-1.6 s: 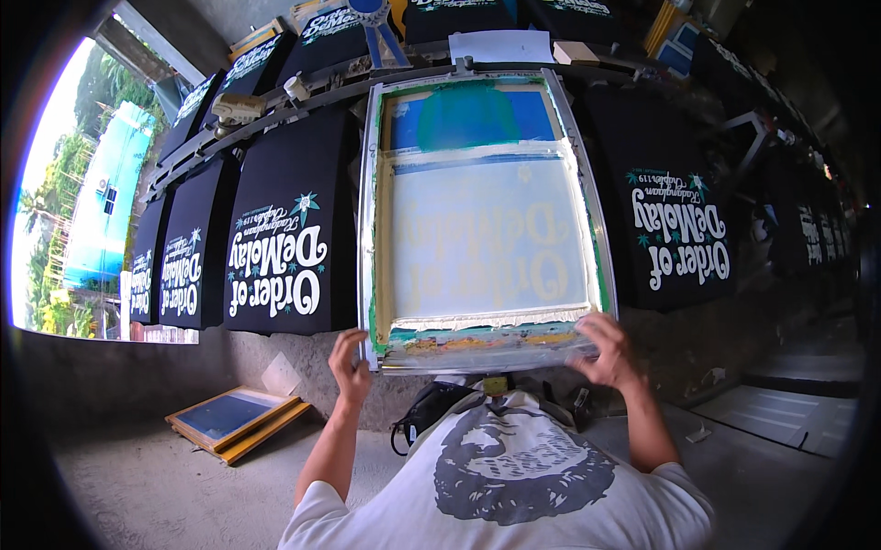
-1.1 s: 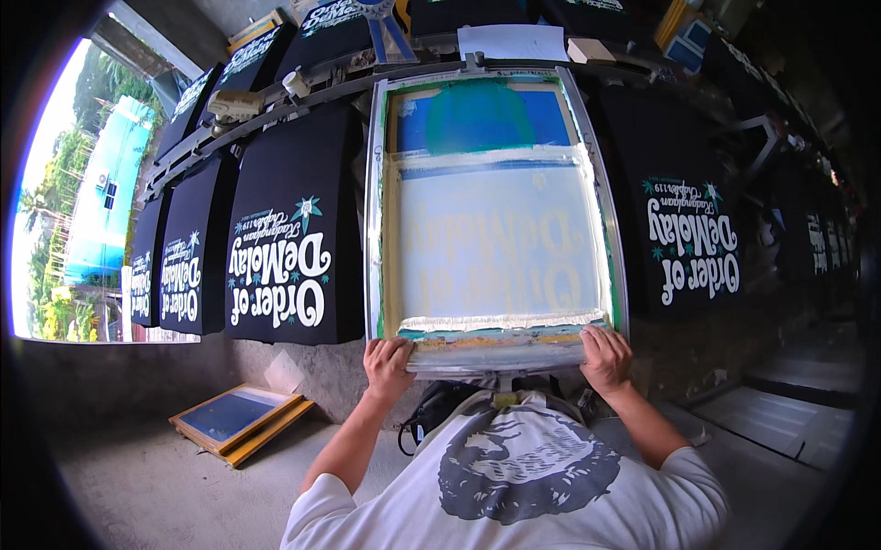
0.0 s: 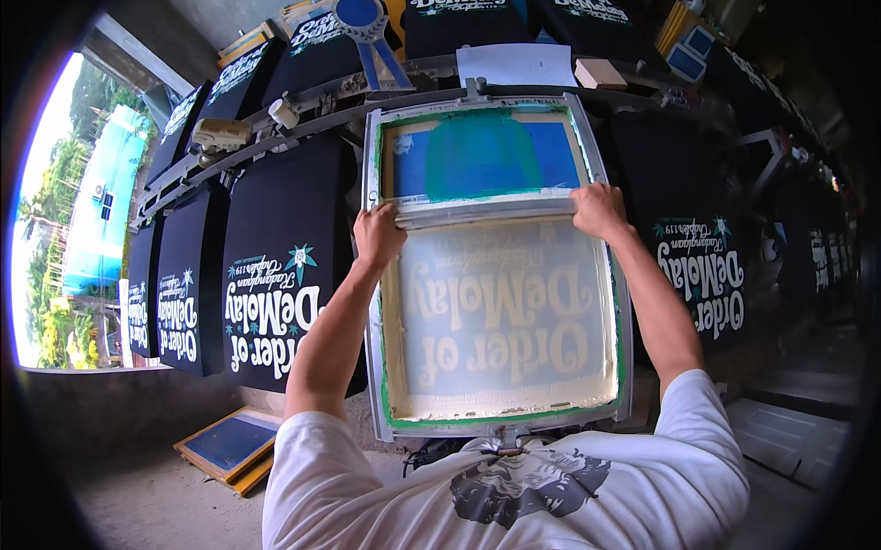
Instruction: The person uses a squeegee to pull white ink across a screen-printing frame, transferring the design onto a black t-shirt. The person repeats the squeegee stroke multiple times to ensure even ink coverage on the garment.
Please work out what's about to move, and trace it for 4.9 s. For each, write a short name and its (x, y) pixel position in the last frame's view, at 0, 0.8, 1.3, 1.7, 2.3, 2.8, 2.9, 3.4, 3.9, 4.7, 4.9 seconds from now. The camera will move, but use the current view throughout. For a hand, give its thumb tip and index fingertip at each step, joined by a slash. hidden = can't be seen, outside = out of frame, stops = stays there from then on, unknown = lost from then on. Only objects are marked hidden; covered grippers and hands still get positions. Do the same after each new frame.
long metal squeegee: (486, 212) (497, 363) (471, 201) (481, 282) (494, 308) (499, 223) (503, 258) (506, 388) (489, 209) (505, 411) (504, 416)
left hand: (391, 224)/(393, 217) (392, 367)/(394, 364) (381, 203)/(384, 195) (390, 304)/(388, 301) (395, 325)/(393, 319) (405, 232)/(406, 225) (404, 262)/(405, 255) (409, 390)/(406, 384) (396, 221)/(396, 212) (415, 421)/(413, 413) (414, 428)/(417, 418)
right hand: (586, 209)/(578, 207) (604, 352)/(597, 349) (570, 199)/(562, 195) (580, 258)/(571, 256) (600, 289)/(595, 289) (600, 223)/(590, 217) (604, 258)/(596, 253) (609, 384)/(603, 381) (588, 208)/(579, 204) (600, 395)/(594, 387) (595, 402)/(592, 395)

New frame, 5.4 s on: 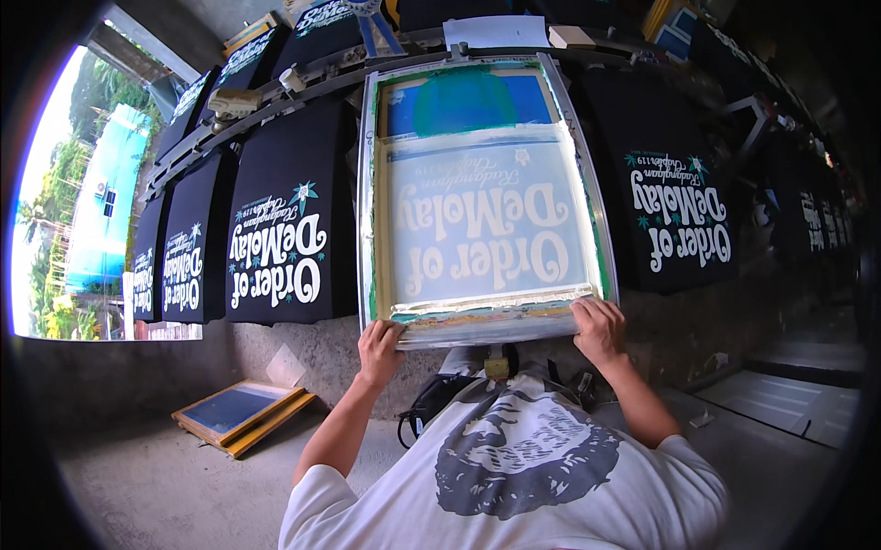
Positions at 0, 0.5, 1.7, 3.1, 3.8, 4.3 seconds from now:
aluminum screen-printing frame: (479, 192) (477, 193) (605, 175) (648, 184) (681, 190) (666, 182)
long metal squeegee: (486, 324) (494, 330) (634, 308) (683, 303) (713, 297) (698, 284)
left hand: (395, 346)/(400, 326) (363, 293)/(372, 308) (495, 266)/(499, 291) (586, 272)/(579, 293) (647, 328)/(654, 300) (642, 306)/(651, 288)
right hand: (584, 319)/(577, 307) (612, 278)/(614, 272) (720, 263)/(711, 267) (741, 263)/(735, 265) (749, 296)/(750, 280) (740, 272)/(737, 265)

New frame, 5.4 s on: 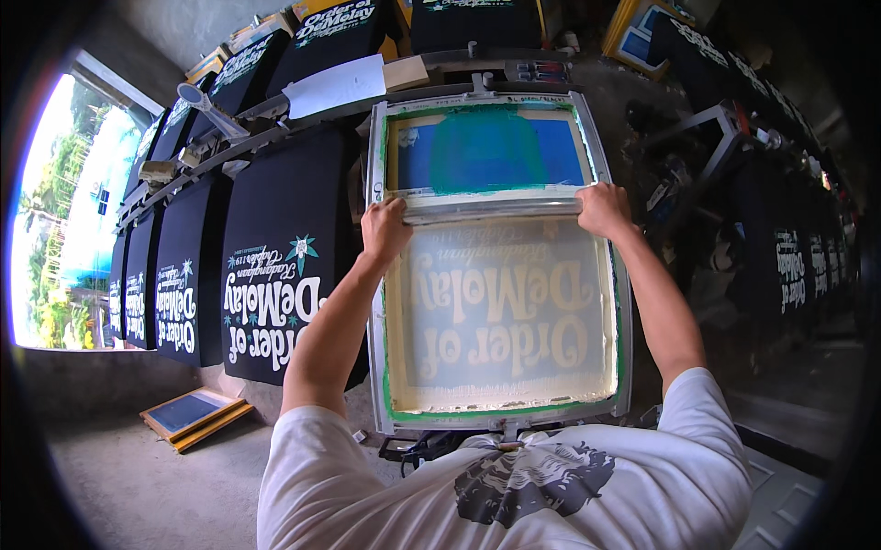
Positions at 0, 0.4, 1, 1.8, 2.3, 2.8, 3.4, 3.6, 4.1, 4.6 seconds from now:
long metal squeegee: (491, 210) (500, 360) (492, 245) (500, 366) (497, 302) (492, 231) (503, 407) (504, 405) (504, 410) (512, 401)
left hand: (398, 218)/(402, 208) (405, 369)/(407, 360) (393, 252)/(395, 244) (405, 373)/(406, 366) (395, 309)/(399, 303) (401, 241)/(400, 233) (414, 412)/(415, 410) (414, 409)/(415, 407) (412, 419)/(415, 410) (376, 360)/(381, 368)
right hand: (590, 207)/(583, 206) (597, 342)/(594, 340) (594, 238)/(586, 234) (597, 351)/(592, 344) (602, 292)/(597, 288) (588, 227)/(582, 222) (592, 396)/(590, 390) (593, 394)/(591, 387) (597, 401)/(592, 392) (634, 351)/(631, 349)

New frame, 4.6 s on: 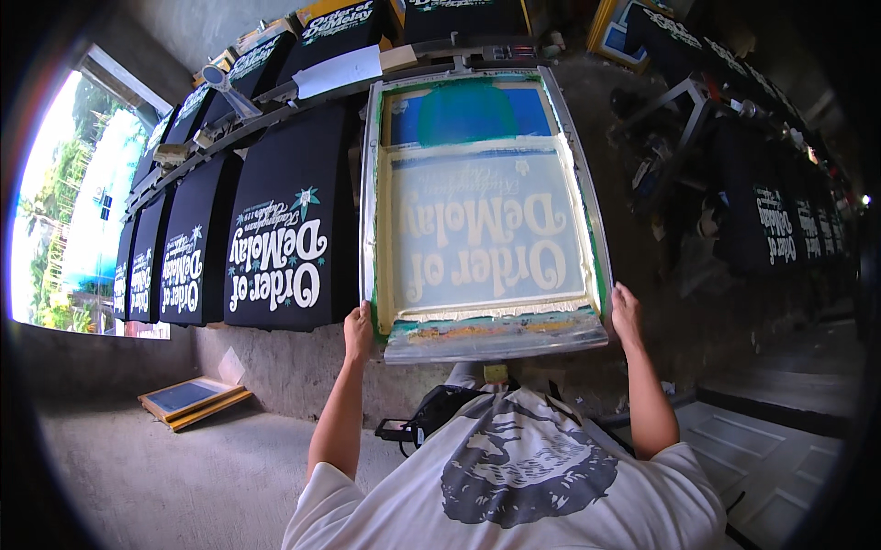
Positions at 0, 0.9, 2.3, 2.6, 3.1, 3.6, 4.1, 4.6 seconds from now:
aluminum screen-printing frame: (482, 203) (510, 186) (763, 247) (765, 227) (750, 217) (740, 222) (735, 220) (725, 219)
long metal squeegee: (496, 338) (517, 342) (751, 321) (764, 304) (771, 299) (763, 303) (758, 299) (748, 302)
left hand: (365, 302)/(371, 313) (373, 283)/(380, 304) (715, 237)/(711, 250) (726, 234)/(726, 247) (733, 267)/(731, 280) (725, 284)/(715, 291) (716, 275)/(712, 290) (707, 274)/(701, 291)
right hand: (615, 288)/(612, 289) (646, 292)/(640, 312) (784, 348)/(777, 354) (796, 317)/(791, 323) (795, 279)/(792, 286) (789, 276)/(784, 281) (784, 275)/(780, 281) (775, 279)/(771, 285)

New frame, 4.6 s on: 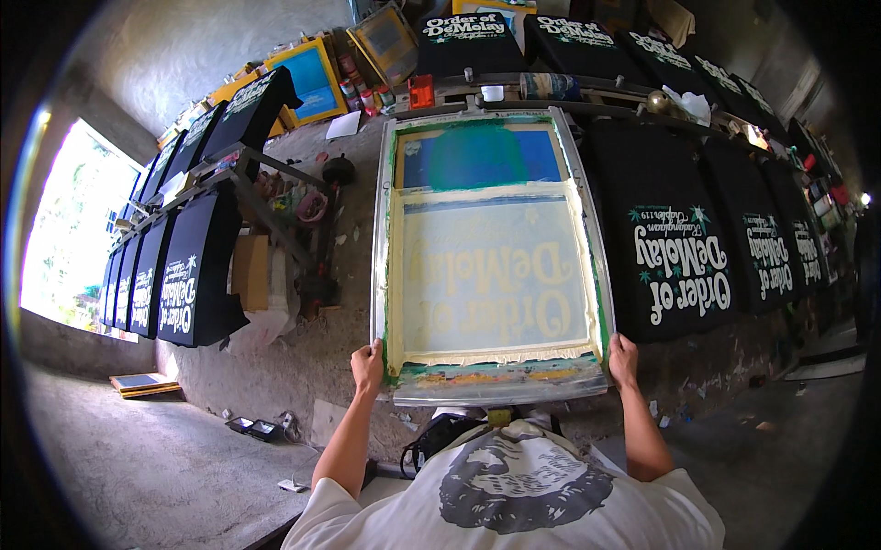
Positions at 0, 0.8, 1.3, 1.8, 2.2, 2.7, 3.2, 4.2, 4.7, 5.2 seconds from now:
long metal squeegee: (498, 381) (486, 383) (485, 291) (482, 211) (486, 217) (491, 370) (486, 228) (487, 352) (495, 199) (501, 318)
left hand: (377, 339)/(376, 359) (398, 401)/(405, 381) (408, 301)/(406, 287) (400, 216)/(406, 206) (405, 221)/(407, 212) (406, 379)/(403, 367) (400, 234)/(403, 224) (400, 382)/(402, 368) (418, 205)/(420, 196) (417, 319)/(417, 310)
right hand: (615, 334)/(611, 344) (576, 385)/(571, 370) (571, 277)/(565, 269) (567, 203)/(562, 198) (571, 210)/(567, 207) (581, 355)/(575, 349) (575, 221)/(570, 218) (574, 319)/(568, 316) (576, 191)/(566, 186) (594, 315)/(587, 307)

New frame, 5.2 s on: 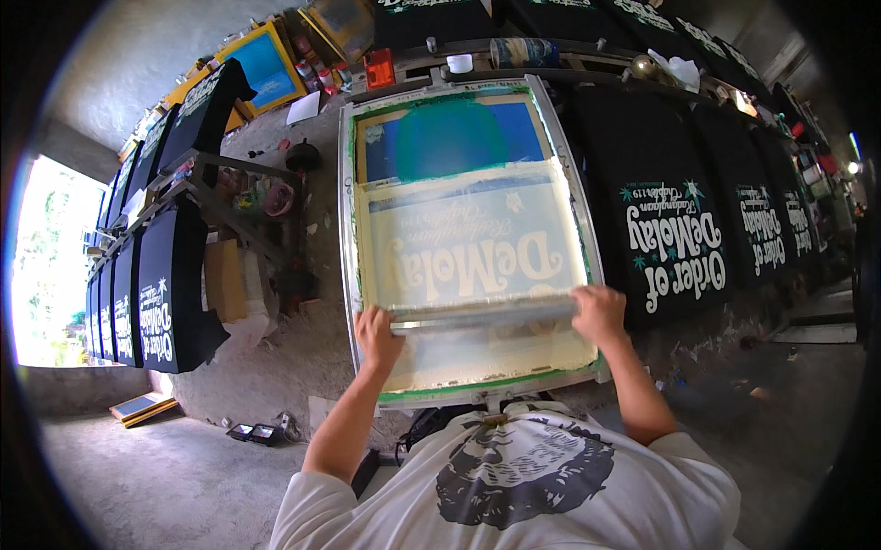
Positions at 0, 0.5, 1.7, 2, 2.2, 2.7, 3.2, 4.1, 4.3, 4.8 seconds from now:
aluminum screen-printing frame: (468, 231) (468, 231) (468, 231) (468, 231) (468, 231) (466, 238) (470, 232) (588, 210) (618, 220) (625, 221)
long metal squeegee: (483, 316) (467, 282) (486, 376) (485, 366) (485, 374) (488, 378) (490, 378) (633, 354) (663, 349) (676, 341)
left hand: (393, 328)/(391, 320) (374, 297)/(372, 292) (400, 398)/(401, 389) (393, 389)/(396, 375) (394, 400)/(396, 386) (349, 378)/(338, 363) (357, 348)/(361, 360) (505, 324)/(507, 343) (560, 328)/(554, 343) (588, 326)/(579, 342)
right hand: (584, 308)/(576, 300) (572, 269)/(563, 262) (577, 365)/(572, 356) (582, 351)/(574, 340) (582, 363)/(575, 354) (611, 342)/(611, 321) (609, 313)/(603, 321) (719, 292)/(712, 305) (735, 293)/(727, 302) (736, 290)/(729, 296)

